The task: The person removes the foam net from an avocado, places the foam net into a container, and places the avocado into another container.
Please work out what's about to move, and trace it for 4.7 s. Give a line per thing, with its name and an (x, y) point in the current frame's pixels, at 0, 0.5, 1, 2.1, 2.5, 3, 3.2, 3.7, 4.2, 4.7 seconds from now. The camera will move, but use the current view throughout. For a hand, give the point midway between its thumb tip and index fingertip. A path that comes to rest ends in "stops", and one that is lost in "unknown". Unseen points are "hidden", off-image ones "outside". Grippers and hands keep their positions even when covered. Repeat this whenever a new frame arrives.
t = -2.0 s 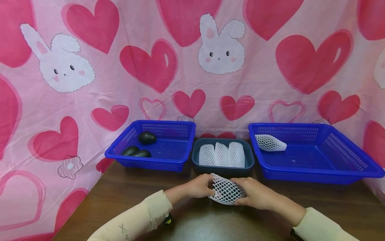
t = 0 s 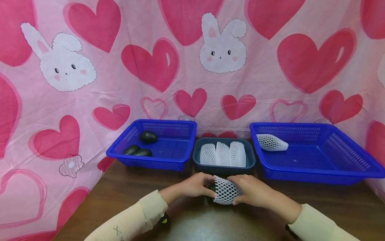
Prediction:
dark green avocado: (221, 190) (220, 190) (216, 187) (207, 183) stops
white foam net: (228, 191) (228, 191) (230, 190) (240, 172) (236, 162) (227, 149) (223, 147) (216, 144) (209, 147) (207, 151)
left hand: (218, 192) (217, 190) (214, 188) (203, 182) (201, 182) stops
right hand: (230, 194) (231, 196) (236, 193) (250, 174) (246, 164) (235, 150) (229, 147) (219, 147) (213, 149) (213, 153)

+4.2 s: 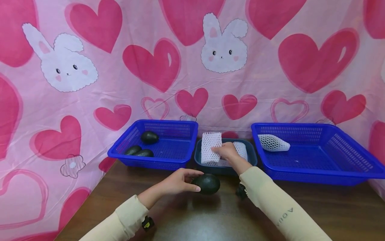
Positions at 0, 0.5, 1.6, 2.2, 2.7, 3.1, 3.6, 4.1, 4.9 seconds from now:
dark green avocado: (206, 184) (205, 183) (204, 185) (204, 184) (202, 180) (191, 162) (171, 138) (163, 137) (164, 143)
left hand: (202, 183) (202, 183) (201, 184) (200, 183) (198, 179) (186, 162) (166, 139) (159, 137) (161, 142)
right hand: (215, 150) (214, 153) (211, 153) (215, 150) (215, 148) (211, 147) (195, 152) (189, 153) (186, 156)

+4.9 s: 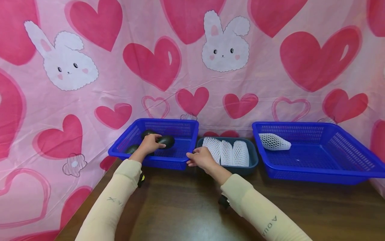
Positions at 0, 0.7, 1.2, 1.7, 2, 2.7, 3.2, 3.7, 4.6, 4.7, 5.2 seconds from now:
left hand: (162, 141) (163, 143) (161, 144) (161, 144) (160, 144) (161, 143) (161, 142) (163, 141) (181, 142) (185, 142) (214, 150)
right hand: (187, 155) (187, 156) (187, 156) (187, 156) (187, 156) (187, 155) (191, 153) (198, 153) (238, 146) (243, 145) (266, 139)

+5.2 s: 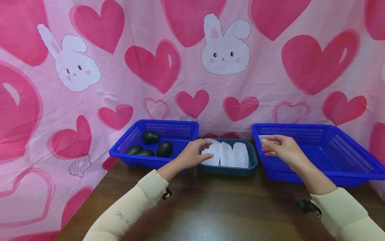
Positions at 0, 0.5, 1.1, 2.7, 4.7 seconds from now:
left hand: (214, 150) (245, 163) (265, 170) (270, 167) (269, 168)
right hand: (265, 140) (276, 137) (276, 140) unknown

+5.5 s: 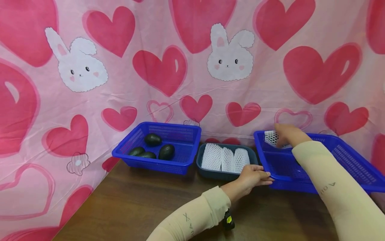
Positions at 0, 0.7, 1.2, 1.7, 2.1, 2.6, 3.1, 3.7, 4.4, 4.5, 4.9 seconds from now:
dark green avocado: (273, 143) (275, 136) (276, 142) (276, 152) (271, 160) (262, 169) (251, 178) (238, 185) (227, 192) stops
white foam net: (271, 143) (273, 136) (274, 142) (274, 152) (269, 160) (260, 169) (249, 178) (236, 184) (225, 192) stops
left hand: (271, 174) (271, 174) (267, 174) (257, 173) (248, 176) (237, 181) (226, 184) (218, 187) (212, 191) stops

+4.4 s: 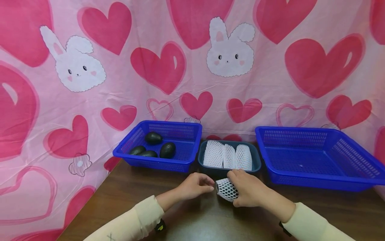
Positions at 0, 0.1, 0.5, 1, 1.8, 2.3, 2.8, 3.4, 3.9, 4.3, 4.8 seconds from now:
left hand: (214, 189) (214, 189) (215, 190) (217, 188) (218, 187) (219, 187) (224, 189) (224, 191) (225, 192) (224, 192) (222, 187)

